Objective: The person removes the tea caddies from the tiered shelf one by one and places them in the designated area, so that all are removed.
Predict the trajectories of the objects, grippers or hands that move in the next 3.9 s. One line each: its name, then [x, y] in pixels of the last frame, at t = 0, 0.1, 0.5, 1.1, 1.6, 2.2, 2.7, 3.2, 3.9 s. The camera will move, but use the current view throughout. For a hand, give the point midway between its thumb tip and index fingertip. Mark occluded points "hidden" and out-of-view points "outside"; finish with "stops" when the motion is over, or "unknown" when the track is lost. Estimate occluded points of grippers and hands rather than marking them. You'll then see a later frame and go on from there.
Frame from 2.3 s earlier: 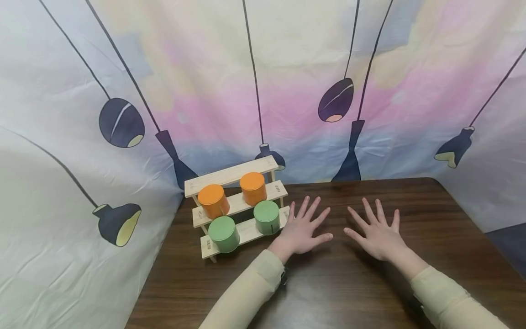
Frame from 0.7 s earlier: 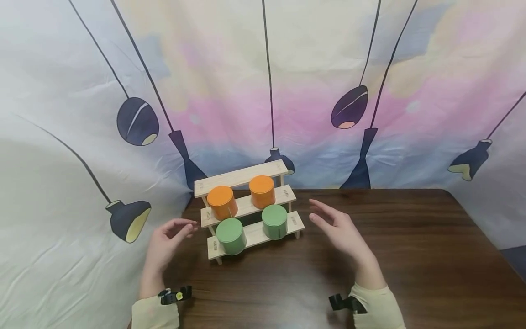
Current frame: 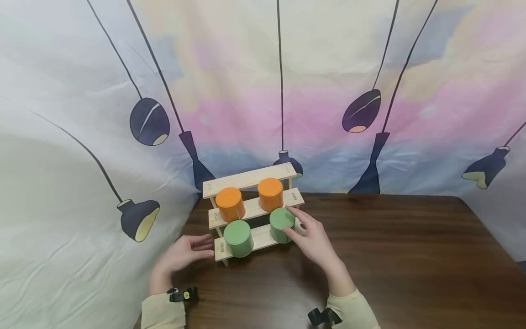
green cylindrical tea caddy: [282, 225] [282, 225] [282, 225] [283, 224] [282, 224] [283, 224] [284, 225] [289, 226] [305, 224]
right hand: [278, 218] [277, 219] [278, 218] [277, 221] [278, 220] [277, 222] [278, 221] [283, 222] [299, 220]

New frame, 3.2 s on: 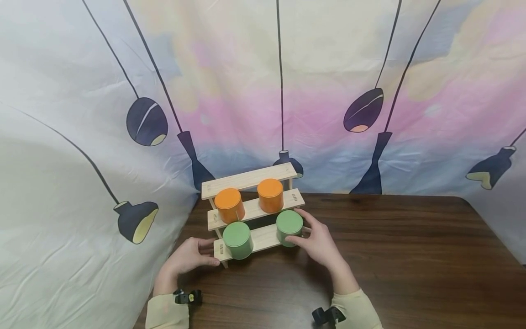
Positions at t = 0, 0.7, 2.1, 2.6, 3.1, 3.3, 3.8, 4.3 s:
green cylindrical tea caddy: [289, 228] [305, 226] [334, 224] stops
right hand: [283, 223] [300, 221] [331, 218] stops

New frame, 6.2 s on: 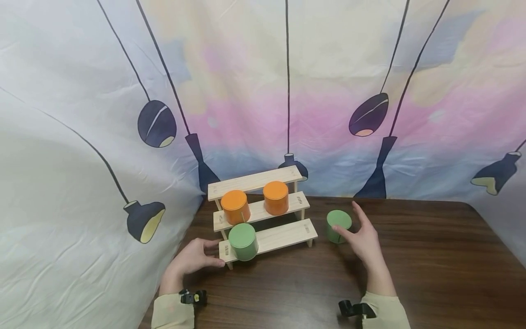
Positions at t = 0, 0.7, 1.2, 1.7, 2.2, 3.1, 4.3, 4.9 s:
right hand: [338, 214] [332, 210] [326, 208] [287, 218] [247, 233] [235, 238] stops

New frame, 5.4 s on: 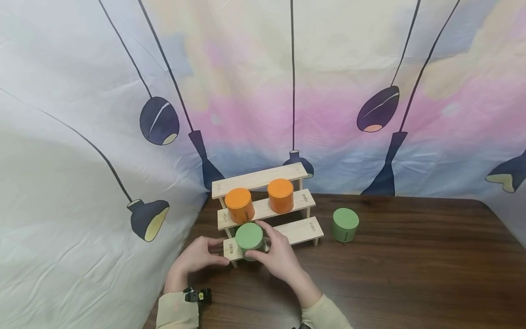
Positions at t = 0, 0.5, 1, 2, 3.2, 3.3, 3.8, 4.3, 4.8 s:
green cylindrical tea caddy: [250, 240] [256, 241] [276, 231] [355, 223] [383, 222] [382, 224] [378, 231] stops
right hand: [243, 237] [249, 238] [271, 228] [351, 218] [379, 217] [379, 219] [375, 225] stops

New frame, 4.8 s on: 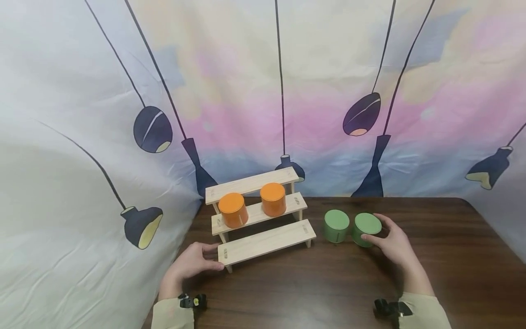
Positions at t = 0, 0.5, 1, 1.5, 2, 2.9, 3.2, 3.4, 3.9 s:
left hand: [215, 258] [215, 258] [215, 259] [216, 259] [215, 259] [215, 259] [212, 250] [208, 237] [202, 222]
right hand: [363, 225] [362, 224] [363, 225] [365, 223] [365, 223] [365, 223] [368, 220] [371, 215] [367, 203]

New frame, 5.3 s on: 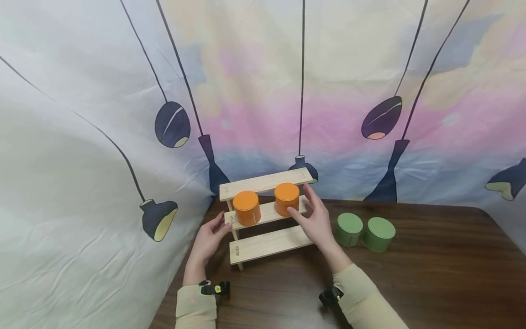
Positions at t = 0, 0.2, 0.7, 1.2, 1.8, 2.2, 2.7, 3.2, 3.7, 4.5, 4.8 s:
right hand: [290, 196] [285, 195] [280, 193] [280, 194] [279, 194] [279, 194] [279, 196] [280, 197] [281, 196] [283, 198] [286, 203]

